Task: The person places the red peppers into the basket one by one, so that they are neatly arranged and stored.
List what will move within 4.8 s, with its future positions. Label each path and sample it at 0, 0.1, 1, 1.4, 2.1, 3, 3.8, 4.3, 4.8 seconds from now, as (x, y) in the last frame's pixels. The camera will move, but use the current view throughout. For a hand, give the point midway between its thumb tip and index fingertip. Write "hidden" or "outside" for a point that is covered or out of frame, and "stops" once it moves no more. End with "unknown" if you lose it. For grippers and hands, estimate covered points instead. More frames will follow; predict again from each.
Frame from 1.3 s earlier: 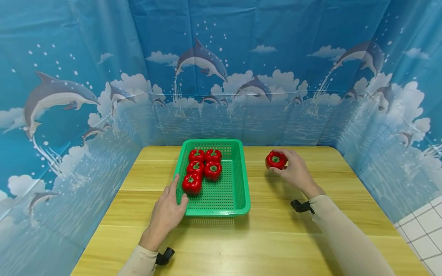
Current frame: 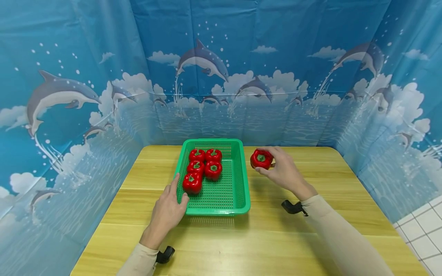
red bell pepper: (262, 159) (260, 159) (243, 162) (235, 165) (221, 170) (213, 180) (212, 184) stops
right hand: (263, 159) (262, 159) (245, 163) (236, 165) (224, 169) (216, 181) stops

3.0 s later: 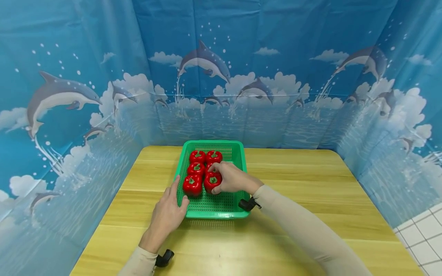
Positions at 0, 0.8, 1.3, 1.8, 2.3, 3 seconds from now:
right hand: (217, 183) (217, 186) (218, 186) (220, 185) (221, 182) (235, 170)

